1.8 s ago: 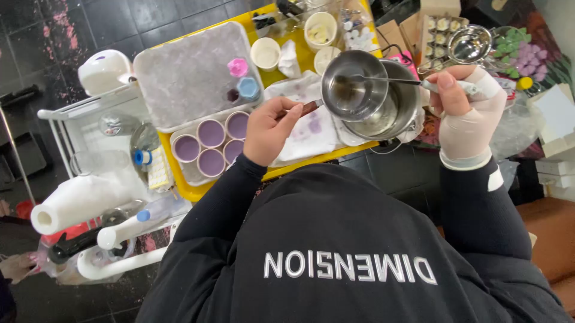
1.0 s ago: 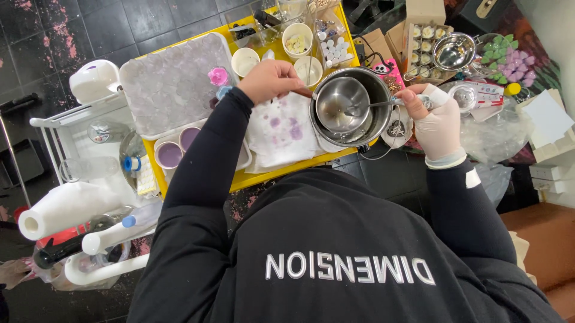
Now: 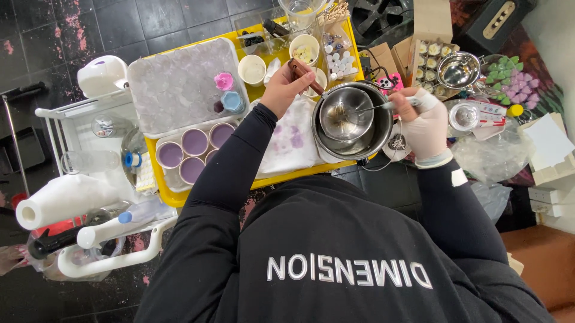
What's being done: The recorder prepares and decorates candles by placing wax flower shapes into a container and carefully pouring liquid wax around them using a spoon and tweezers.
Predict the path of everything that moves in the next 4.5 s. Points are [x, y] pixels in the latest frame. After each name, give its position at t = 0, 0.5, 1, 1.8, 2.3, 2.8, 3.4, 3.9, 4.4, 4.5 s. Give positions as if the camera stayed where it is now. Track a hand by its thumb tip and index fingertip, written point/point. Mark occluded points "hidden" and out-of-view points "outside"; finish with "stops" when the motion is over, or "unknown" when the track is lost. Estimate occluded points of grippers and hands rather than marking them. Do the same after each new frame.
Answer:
small steel melting pan with wooden handle: [347, 114] [348, 116] [332, 116] stops
long metal spoon with pale handle: [377, 107] [369, 107] [372, 104] [353, 103] stops
small jar of pink wax dye: [224, 82] [224, 82] [224, 82] [224, 82] [216, 81] [218, 74] [220, 66] [216, 68] [223, 116] [227, 116]
left hand: [309, 74]/[308, 72] [311, 79]/[310, 73] [307, 94]/[298, 75] [266, 146]/[262, 138] [231, 82]/[193, 68] [221, 73]/[208, 64] [230, 73]/[204, 57] [223, 77]/[208, 56] [216, 137]/[227, 96] [228, 138]/[236, 101]
right hand: [395, 98]/[393, 97] [393, 90]/[395, 89] [393, 87]/[396, 78] [410, 78]/[401, 87] [396, 104]/[399, 95] [398, 111]/[402, 102] [401, 110]/[405, 99] [408, 104]/[412, 92] [371, 124]/[376, 110] [343, 126]/[345, 113]

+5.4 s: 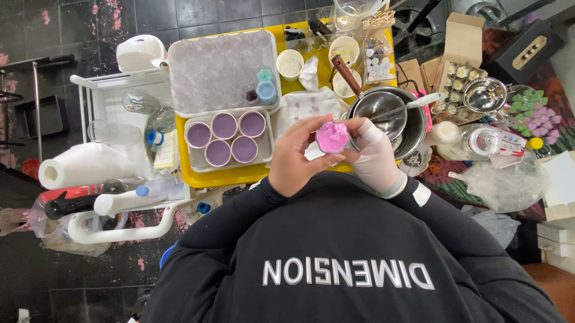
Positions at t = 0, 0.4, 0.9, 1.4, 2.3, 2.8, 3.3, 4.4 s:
long metal spoon with pale handle: [400, 109] [400, 109] [397, 117] [402, 118] [415, 141] [429, 142] [453, 132] [439, 120]
small jar of pink wax dye: [332, 137] [331, 133] [336, 131] [347, 131] [369, 125] [367, 119] [347, 137] [325, 162]
left hand: [340, 157]/[330, 115] [341, 152]/[332, 113] [347, 147]/[332, 108] [355, 146]/[340, 119] [367, 141]/[372, 109] [367, 138]/[370, 103] [354, 161]/[361, 104] [329, 186]/[329, 150]
right hand: [335, 151]/[337, 126] [365, 146]/[376, 124] [434, 107]/[440, 98] [409, 114]/[407, 107] [444, 156]/[443, 151] [449, 154]/[446, 152] [517, 137]/[493, 141] [492, 110]/[471, 119]

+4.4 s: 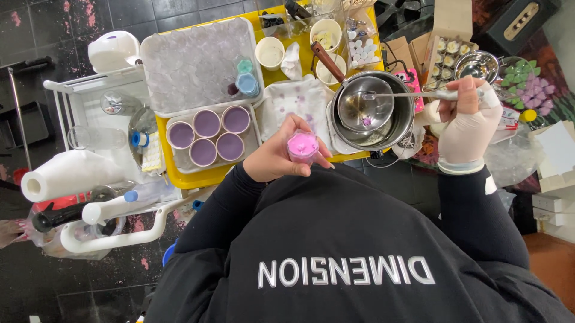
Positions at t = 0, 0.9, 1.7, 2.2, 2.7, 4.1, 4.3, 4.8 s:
long metal spoon with pale handle: [420, 94] [386, 171] [351, 174] [349, 170] [348, 165] [344, 165] [348, 166] [352, 168]
small jar of pink wax dye: [302, 146] [337, 141] [326, 148] [329, 149] [327, 156] [331, 145] [333, 146] [339, 145]
left hand: [308, 170]/[307, 134] [353, 160]/[354, 131] [340, 168]/[343, 146] [344, 168]/[345, 148] [340, 171]/[342, 150] [348, 155]/[342, 133] [351, 154]/[345, 134] [360, 157]/[351, 136]
right hand: [470, 78]/[451, 90] [423, 220]/[414, 189] [380, 256]/[367, 213] [417, 252]/[372, 213] [403, 212]/[379, 201] [405, 237]/[361, 200] [413, 240]/[363, 201] [412, 254]/[363, 204]

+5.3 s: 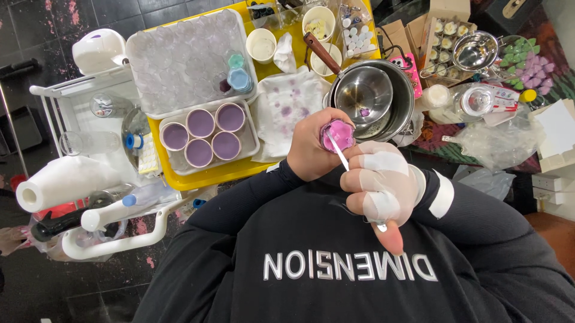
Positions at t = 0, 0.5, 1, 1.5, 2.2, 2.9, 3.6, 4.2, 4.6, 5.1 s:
long metal spoon with pale handle: [346, 165] [370, 156] [360, 166] [392, 156] [375, 176] [357, 153] [370, 135] [382, 136] [404, 110] [400, 112]
small jar of pink wax dye: [337, 136] [346, 142] [348, 140] [343, 138] [348, 142] [341, 148] [334, 133] [347, 125] [357, 101] [347, 93]
left hand: [359, 149]/[349, 126] [361, 155]/[359, 130] [368, 152]/[361, 129] [367, 151]/[357, 125] [365, 159]/[365, 134] [354, 163]/[353, 135] [353, 135]/[344, 118] [362, 130]/[354, 108] [351, 112]/[354, 86] [342, 105]/[343, 75]
right hand: [394, 260]/[357, 201] [448, 229]/[387, 187] [412, 267]/[371, 204] [524, 219]/[423, 188] [444, 279]/[390, 213] [419, 230]/[374, 189] [473, 180]/[399, 162] [482, 200]/[408, 165] [500, 154]/[435, 128] [476, 144]/[417, 129]

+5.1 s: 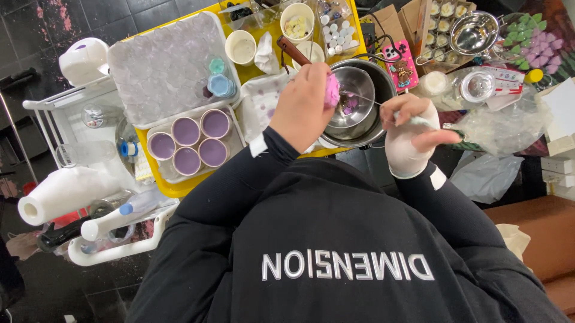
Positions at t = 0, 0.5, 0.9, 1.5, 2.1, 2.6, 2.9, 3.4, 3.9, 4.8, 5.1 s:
long metal spoon with pale handle: [386, 108] [399, 115] [383, 132] [380, 140] [367, 140] [363, 130] [365, 130] [354, 131] [352, 129] [370, 121] [372, 117]
small jar of pink wax dye: [331, 92] [330, 105] [339, 114] [338, 121] [331, 130] [340, 130] [338, 128] [338, 128] [336, 127] [335, 118] [336, 117]
left hand: [327, 104]/[325, 74] [347, 118]/[337, 87] [350, 127]/[350, 106] [350, 139]/[353, 117] [337, 143]/[345, 123] [346, 144]/[354, 122] [344, 143]/[351, 120] [347, 141]/[350, 116] [346, 137]/[347, 115] [348, 128]/[345, 104] [346, 127]/[346, 106]
right hand: [464, 136]/[405, 123] [523, 174]/[443, 139] [478, 207]/[404, 166] [468, 205]/[399, 177] [463, 184]/[393, 169] [495, 179]/[396, 161] [432, 155]/[388, 154] [441, 160]/[410, 171] [437, 134]/[405, 152] [475, 115]/[426, 138] [477, 112]/[428, 134]

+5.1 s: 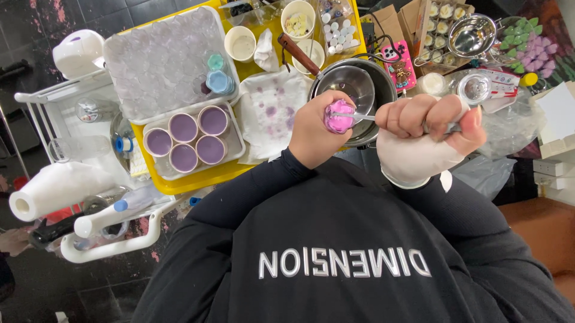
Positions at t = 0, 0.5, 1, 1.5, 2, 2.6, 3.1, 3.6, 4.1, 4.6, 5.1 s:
long metal spoon with pale handle: [376, 118] [390, 107] [407, 99] [378, 100] [377, 88] [382, 89] [388, 86] [391, 108] [382, 121] [387, 105] [386, 89]
small jar of pink wax dye: [339, 117] [343, 112] [337, 106] [306, 110] [297, 122] [296, 128] [302, 130] [320, 108] [337, 109] [326, 108] [292, 124]
left hand: [349, 127]/[349, 106] [348, 123]/[343, 95] [350, 116]/[334, 91] [330, 116]/[308, 97] [320, 127]/[299, 112] [319, 133]/[298, 118] [321, 136]/[304, 113] [319, 107]/[310, 93] [328, 108]/[324, 100] [331, 122]/[321, 90] [316, 130]/[296, 110]
right hand: [482, 115]/[431, 136] [506, 95]/[446, 119] [537, 112]/[470, 114] [399, 85]/[389, 88] [410, 75]/[396, 83] [402, 76]/[402, 70] [413, 72]/[413, 65] [404, 126]/[411, 124] [381, 146]/[393, 145] [408, 99]/[406, 99] [418, 76]/[419, 59]

